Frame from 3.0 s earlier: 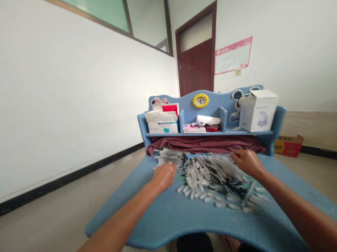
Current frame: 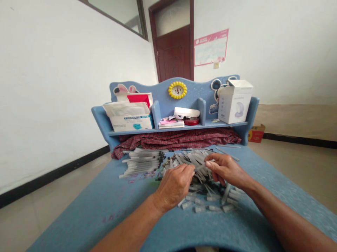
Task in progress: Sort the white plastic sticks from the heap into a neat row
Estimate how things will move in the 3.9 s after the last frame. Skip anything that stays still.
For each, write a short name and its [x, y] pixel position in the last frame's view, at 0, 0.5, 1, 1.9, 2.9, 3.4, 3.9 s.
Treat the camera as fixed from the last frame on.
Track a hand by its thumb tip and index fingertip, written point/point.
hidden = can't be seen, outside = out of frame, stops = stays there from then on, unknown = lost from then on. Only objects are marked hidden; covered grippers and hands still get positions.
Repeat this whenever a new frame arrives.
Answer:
white plastic stick: [199, 167] [200, 169] [201, 173] [203, 173] [183, 159] [189, 162] [195, 169]
left hand: [193, 174]/[195, 174] [193, 175]/[195, 175] [195, 176]/[194, 187] [195, 178]/[195, 188] [179, 162]/[180, 170] [184, 166]/[183, 174] [191, 172]/[191, 178]
right hand: [205, 163]/[207, 169] [204, 163]/[211, 173] [207, 170]/[213, 174] [213, 172]/[213, 172] [211, 163]/[212, 167] [204, 161]/[204, 159] [202, 166]/[203, 169]

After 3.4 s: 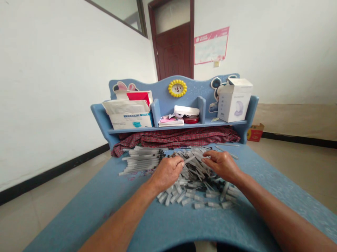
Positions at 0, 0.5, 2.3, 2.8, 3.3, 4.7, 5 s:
white plastic stick: [189, 160] [194, 167] hidden [199, 203] hidden hidden hidden
left hand: [183, 164]/[182, 172] [190, 169]/[190, 176] unknown
right hand: [203, 159]/[203, 157] [202, 163]/[202, 166] unknown

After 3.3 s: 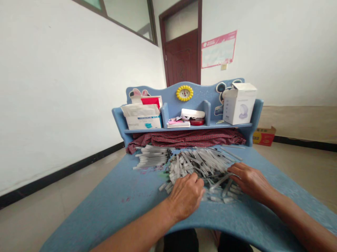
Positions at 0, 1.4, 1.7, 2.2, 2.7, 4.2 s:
left hand: [203, 192]/[200, 190] [194, 182]/[194, 182] [195, 179]/[195, 179] [193, 181]/[193, 182] [195, 183]/[194, 184] [195, 183]/[196, 185]
right hand: [232, 175]/[229, 176] [208, 176]/[211, 183] [204, 169]/[212, 181] [203, 171]/[213, 183] [204, 174]/[211, 183] [205, 176]/[209, 182]

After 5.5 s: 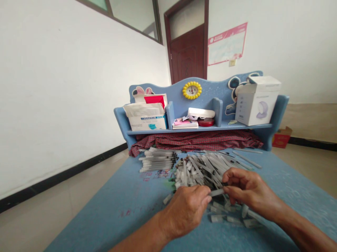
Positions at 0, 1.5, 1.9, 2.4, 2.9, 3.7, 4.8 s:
white plastic stick: [216, 193] [196, 175] [200, 177] [213, 189] [214, 183] [144, 244] [187, 207]
left hand: [209, 199]/[210, 201] [192, 180]/[194, 181] [195, 182]/[198, 183] [209, 195]/[209, 200] [204, 188]/[203, 192] [171, 251]/outside [186, 210]/[180, 208]
right hand: [224, 190]/[224, 187] [244, 174]/[243, 173] [237, 184]/[235, 182] [219, 196]/[215, 189] [234, 182]/[237, 189] unknown

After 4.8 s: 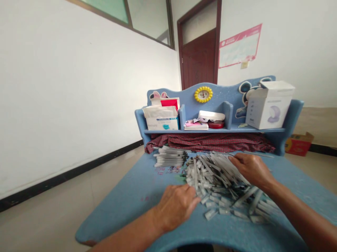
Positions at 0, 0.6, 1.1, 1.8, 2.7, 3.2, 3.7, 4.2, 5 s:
white plastic stick: [197, 197] [168, 160] hidden hidden hidden hidden hidden hidden hidden
white plastic stick: hidden hidden [218, 173] [216, 173] [215, 174] [216, 173] [218, 176] [218, 176] [204, 181]
left hand: [196, 199]/[191, 197] [172, 167]/[172, 169] [211, 176]/[211, 178] [210, 179]/[212, 178] [210, 178]/[212, 179] [210, 178]/[212, 178] [212, 180]/[214, 182] [213, 179]/[214, 186] [202, 182]/[196, 187]
right hand: [230, 158]/[235, 167] [232, 159]/[237, 168] [223, 164]/[234, 178] [220, 170]/[225, 175] [219, 170]/[226, 178] [218, 170]/[221, 175] [221, 176]/[224, 177] [223, 172]/[225, 170] [253, 173]/[253, 167]

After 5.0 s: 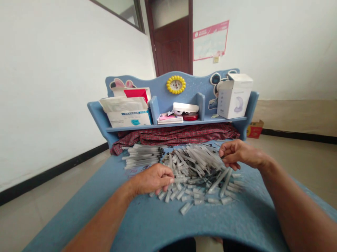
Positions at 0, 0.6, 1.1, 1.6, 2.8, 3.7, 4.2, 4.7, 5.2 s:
white plastic stick: [178, 180] [181, 179] [182, 176] [188, 171] [162, 225] [138, 176] [132, 163] [134, 161] [134, 161]
left hand: [176, 182]/[170, 189] [180, 181]/[178, 186] [183, 181]/[181, 182] [184, 180]/[184, 182] [162, 224]/[156, 235] [156, 174]/[155, 176] [143, 169]/[144, 172] [185, 173]/[186, 174] [183, 178]/[186, 178]
right hand: [223, 163]/[223, 157] [218, 166]/[217, 164] [209, 169]/[210, 168] [199, 170]/[202, 174] [252, 194]/[261, 206] [201, 151]/[209, 158] [205, 150]/[210, 158] [194, 157]/[203, 171] [195, 164]/[205, 176]

